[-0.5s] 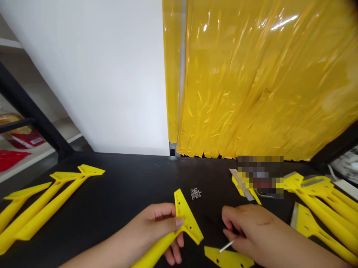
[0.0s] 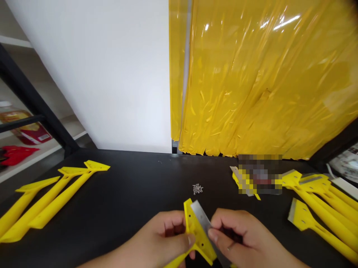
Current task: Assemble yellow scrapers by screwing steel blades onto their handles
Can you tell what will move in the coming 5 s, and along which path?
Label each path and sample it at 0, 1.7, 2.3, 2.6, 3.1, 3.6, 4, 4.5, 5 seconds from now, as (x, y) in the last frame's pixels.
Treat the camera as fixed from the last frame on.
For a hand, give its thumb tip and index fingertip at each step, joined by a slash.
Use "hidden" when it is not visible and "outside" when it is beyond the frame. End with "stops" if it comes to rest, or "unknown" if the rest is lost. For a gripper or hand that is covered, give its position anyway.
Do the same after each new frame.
yellow scraper handle: (182, 255) (172, 241) (184, 258) (188, 255) (177, 260) (162, 238) (184, 243) (181, 239) (171, 224)
steel scraper blade: (208, 229) (191, 214) (197, 226) (202, 219) (201, 218) (209, 207) (205, 203) (192, 204) (180, 187)
yellow blade cover plate: hidden (223, 253) (210, 231) (200, 234) (196, 225) (208, 215) (204, 211) (191, 211) (179, 193)
small screwdriver with dark red handle: (232, 234) hidden (225, 225) (229, 221) (236, 214) (235, 215) (236, 215) (230, 222) (225, 228)
left hand: (202, 235)/(202, 239) (190, 207)/(186, 228) (205, 228)/(207, 242) (213, 243)/(208, 243) (198, 235)/(195, 237) (188, 228)/(199, 224) (205, 210)/(202, 223) (194, 208)/(193, 234) (184, 193)/(187, 214)
right hand: (209, 232)/(221, 247) (237, 259)/(237, 258) (205, 227)/(216, 238) (197, 237)/(210, 240) (210, 213)/(219, 229) (211, 221)/(219, 233) (210, 222)/(218, 230) (215, 211)/(211, 221) (224, 204)/(202, 191)

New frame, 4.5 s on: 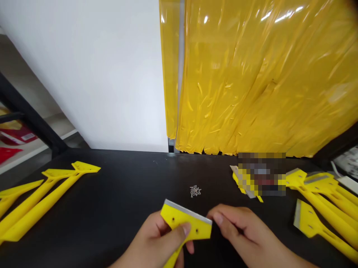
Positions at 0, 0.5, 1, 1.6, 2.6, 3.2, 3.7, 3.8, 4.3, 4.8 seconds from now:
yellow scraper handle: (175, 253) (164, 234) (164, 235) (164, 236) (175, 253) (175, 255) (173, 252) (173, 252) (161, 230) (160, 228)
steel scraper blade: (189, 211) (176, 191) (176, 192) (176, 192) (186, 201) (188, 204) (186, 200) (186, 200) (174, 186) (173, 186)
yellow blade cover plate: (186, 223) (174, 200) (174, 201) (174, 202) (184, 214) (186, 216) (184, 212) (184, 212) (172, 196) (171, 195)
small screwdriver with dark red handle: (231, 231) (225, 236) (226, 237) (222, 239) (241, 226) (234, 223) (241, 222) (241, 222) (234, 179) (240, 198)
small metal screw: hidden hidden hidden (203, 193) hidden hidden hidden hidden (203, 203) (203, 203)
left hand: (190, 217)/(189, 245) (179, 198)/(182, 222) (179, 198)/(182, 223) (179, 198)/(182, 224) (190, 207)/(191, 234) (189, 212)/(190, 231) (191, 210)/(189, 236) (190, 210)/(189, 235) (173, 192)/(173, 216) (173, 191)/(174, 212)
right hand: (214, 218)/(209, 229) (224, 208)/(199, 193) (224, 209)/(202, 194) (217, 209)/(202, 202) (214, 219)/(222, 235) (215, 230)/(207, 228) (219, 228)/(217, 234) (217, 226)/(215, 234) (225, 191)/(225, 188) (237, 204)/(233, 192)

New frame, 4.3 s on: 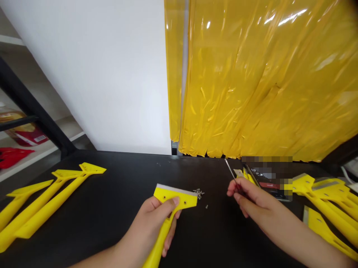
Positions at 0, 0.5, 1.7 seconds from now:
small screwdriver with dark red handle: (237, 183) (243, 203) (244, 226)
right hand: (229, 195)/(228, 192) (240, 208)/(237, 197) (235, 226)/(227, 222)

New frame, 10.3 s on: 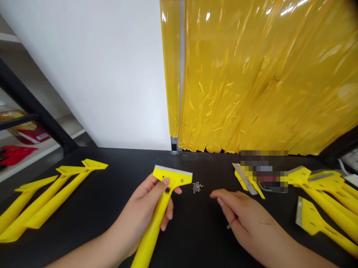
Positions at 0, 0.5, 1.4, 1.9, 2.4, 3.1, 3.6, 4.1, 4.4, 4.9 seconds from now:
yellow scraper handle: (156, 221) (162, 224) (172, 242) (179, 252) (184, 249) (195, 242) (196, 242) (184, 253) (176, 248) (157, 218)
steel scraper blade: (173, 170) (182, 177) (199, 201) (211, 220) (212, 221) (210, 224) (209, 224) (212, 229) (210, 219) (180, 173)
yellow blade cover plate: (172, 178) (180, 185) (195, 210) (205, 229) (205, 229) (203, 232) (203, 231) (205, 236) (204, 228) (179, 180)
small screwdriver with dark red handle: (231, 224) (219, 225) (232, 219) (231, 200) (229, 200) (227, 202) (231, 203) (237, 205) (237, 207) (229, 196)
small metal screw: (182, 180) (189, 189) (202, 219) (213, 243) (214, 244) hidden hidden (212, 252) (211, 242) (186, 183)
left hand: (170, 175)/(176, 188) (177, 184)/(183, 190) unknown
right hand: (225, 205)/(212, 200) (226, 210)/(201, 191) (216, 202)/(219, 210) (205, 209)/(200, 220) (212, 213)/(200, 223) (210, 223)/(200, 221) (213, 219)/(203, 226) (214, 218)/(204, 227) (212, 218)/(198, 219) (220, 180)/(219, 194)

